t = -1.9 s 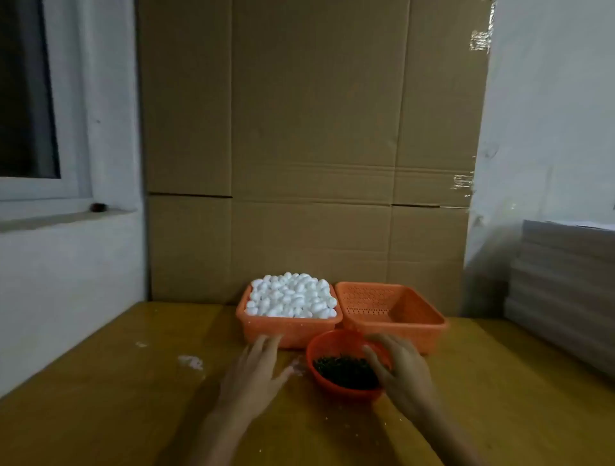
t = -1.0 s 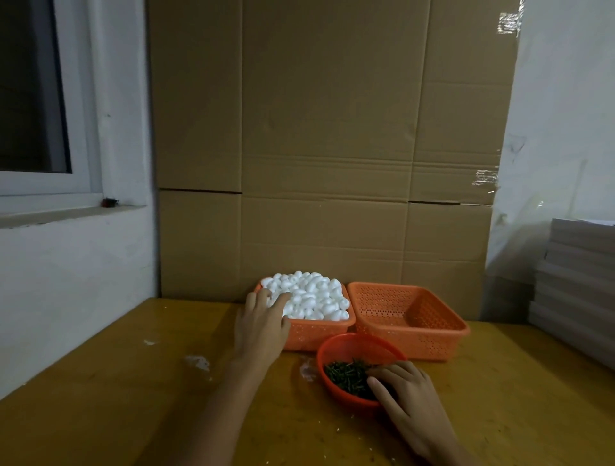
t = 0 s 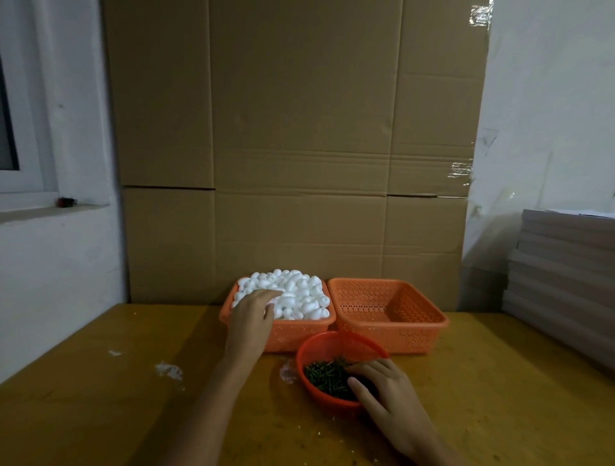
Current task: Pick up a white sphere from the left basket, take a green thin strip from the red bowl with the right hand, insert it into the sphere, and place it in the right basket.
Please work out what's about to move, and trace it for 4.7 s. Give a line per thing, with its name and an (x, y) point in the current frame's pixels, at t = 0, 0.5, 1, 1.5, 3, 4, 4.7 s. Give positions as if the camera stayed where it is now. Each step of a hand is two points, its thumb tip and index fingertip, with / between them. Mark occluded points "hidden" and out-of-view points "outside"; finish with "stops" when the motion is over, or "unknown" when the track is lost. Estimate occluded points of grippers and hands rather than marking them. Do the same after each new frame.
left hand: (267, 302)/(278, 291) (287, 335)/(283, 322) (297, 344)/(290, 325) (286, 339)/(282, 323) (285, 340)/(284, 321) (295, 352)/(287, 324) (298, 354)/(291, 329)

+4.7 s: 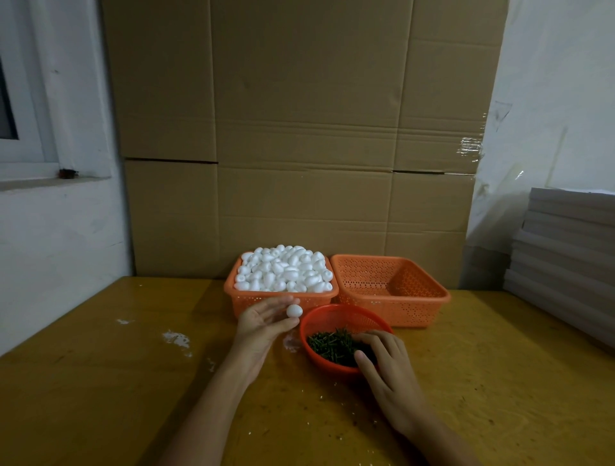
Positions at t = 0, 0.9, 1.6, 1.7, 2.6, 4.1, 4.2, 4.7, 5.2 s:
white foam egg-shaped ball: (294, 310) (291, 303) (290, 303) (290, 303) (294, 305) (295, 307) (294, 307) (296, 308) (308, 311)
left hand: (302, 323)/(295, 300) (293, 309)/(291, 296) (290, 305)/(289, 293) (291, 305)/(290, 293) (297, 310)/(297, 294) (302, 313)/(293, 294) (298, 309)/(291, 291) (298, 308)/(292, 299) (314, 313)/(306, 300)
right hand: (359, 352)/(350, 338) (359, 350)/(351, 338) (357, 348)/(347, 330) (354, 350)/(343, 335) (354, 335)/(351, 332) (357, 341)/(358, 332) (356, 342)/(358, 331) (355, 343)/(358, 338) (362, 336)/(363, 322)

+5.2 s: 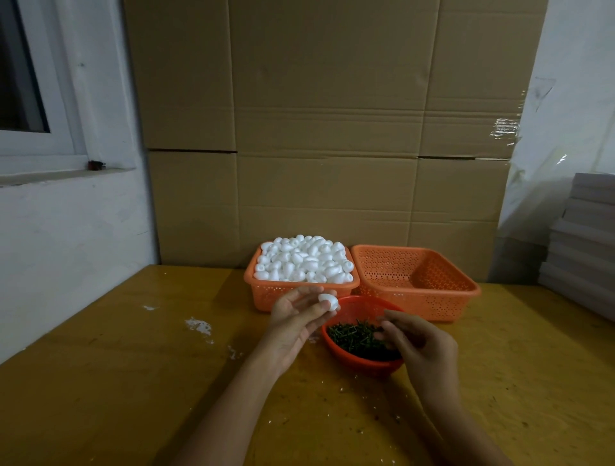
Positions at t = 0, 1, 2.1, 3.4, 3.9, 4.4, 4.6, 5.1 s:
white foam egg-shaped ball: (329, 302) (331, 302) (343, 314) (355, 322) (350, 316) (357, 320) stops
thin green strip: (380, 324) (374, 325) (366, 322) (368, 329) (362, 327) (366, 331) stops
left hand: (335, 305)/(326, 290) (332, 302)/(334, 291) (352, 320)/(348, 303) (364, 328)/(359, 307) (359, 323)/(354, 299) (360, 324)/(355, 285) (360, 326)/(356, 288) (365, 327)/(362, 295)
right hand: (385, 329)/(386, 315) (378, 329)/(374, 314) (375, 331)/(372, 321) (374, 337)/(372, 331) (367, 339)/(361, 325) (368, 340)/(368, 334) (367, 340)/(369, 333) (366, 338)/(374, 331)

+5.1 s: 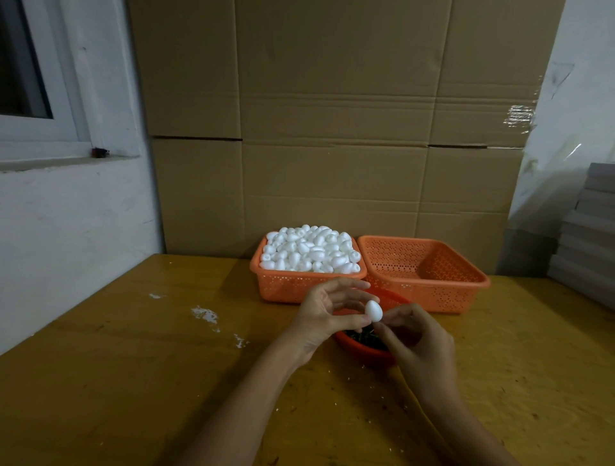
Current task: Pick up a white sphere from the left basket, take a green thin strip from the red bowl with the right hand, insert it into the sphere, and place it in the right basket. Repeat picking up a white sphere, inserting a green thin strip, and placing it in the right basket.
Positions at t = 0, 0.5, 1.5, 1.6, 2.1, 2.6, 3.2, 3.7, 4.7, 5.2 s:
white foam egg-shaped ball: (374, 310) (374, 304) (434, 260) (429, 263) (423, 272) (428, 275) stops
thin green strip: (376, 323) (374, 318) (441, 269) (437, 270) hidden hidden hidden hidden hidden hidden
left hand: (374, 317)/(371, 284) (372, 308)/(369, 290) (373, 324)/(365, 326) (373, 322)/(364, 328) (370, 321)/(363, 329) (368, 320)/(361, 329) (311, 267)/(307, 254) (306, 260)/(303, 267) (360, 314)/(357, 295) (357, 314)/(360, 292)
right hand: (374, 328)/(383, 321) (373, 325)/(386, 319) (438, 267)/(441, 266) (431, 261)/(435, 267) (424, 269)/(433, 275) (386, 288)/(386, 289) (361, 324)/(356, 321) (360, 322)/(360, 324) (362, 332)/(354, 321) (362, 313)/(362, 301)

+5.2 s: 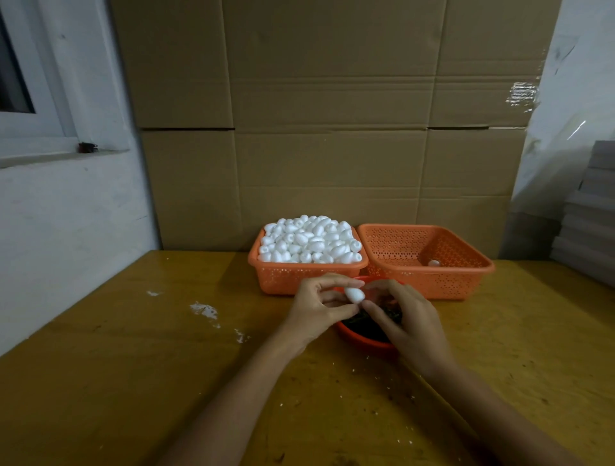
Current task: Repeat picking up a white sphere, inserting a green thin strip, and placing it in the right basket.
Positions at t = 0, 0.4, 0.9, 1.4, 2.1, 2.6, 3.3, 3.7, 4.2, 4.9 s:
left hand: (360, 305)/(362, 282) (357, 299)/(354, 278) (356, 298)/(353, 279) (352, 302)/(350, 276) (358, 307)/(348, 257) (363, 312)/(353, 280) (369, 313)/(358, 285) (368, 308)/(360, 281) (359, 299)/(358, 275) (356, 304)/(353, 280)
right hand: (365, 304)/(364, 291) (368, 308)/(365, 298) (368, 309)/(368, 302) (360, 314)/(363, 323) (361, 313)/(364, 323) (361, 314)/(362, 323) (360, 313)/(360, 321) (360, 312)/(361, 323) (360, 316)/(357, 321) (358, 319)/(357, 319)

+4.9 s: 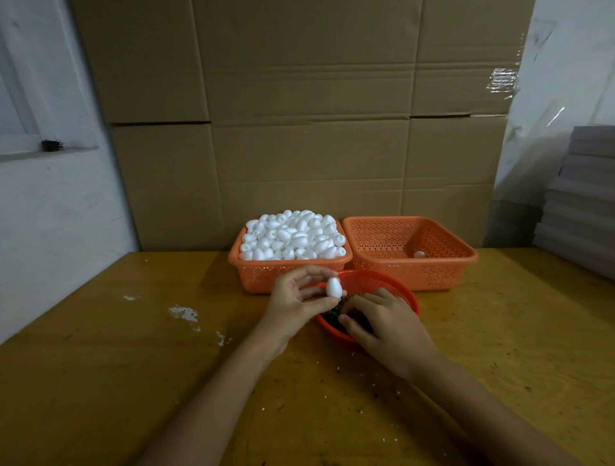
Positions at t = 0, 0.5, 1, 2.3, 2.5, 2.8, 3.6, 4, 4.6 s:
left hand: (339, 300)/(336, 276) (339, 296)/(334, 276) (339, 294)/(333, 279) (339, 298)/(331, 273) (338, 292)/(332, 273) (342, 286)/(330, 269) (345, 291)/(337, 276) stops
right hand: (341, 316)/(342, 315) (341, 316)/(342, 321) (341, 317)/(348, 326) (367, 328)/(351, 330) (365, 321)/(348, 321) (365, 303)/(365, 297) (361, 300)/(365, 296) (357, 302)/(372, 290) (354, 297)/(358, 288)

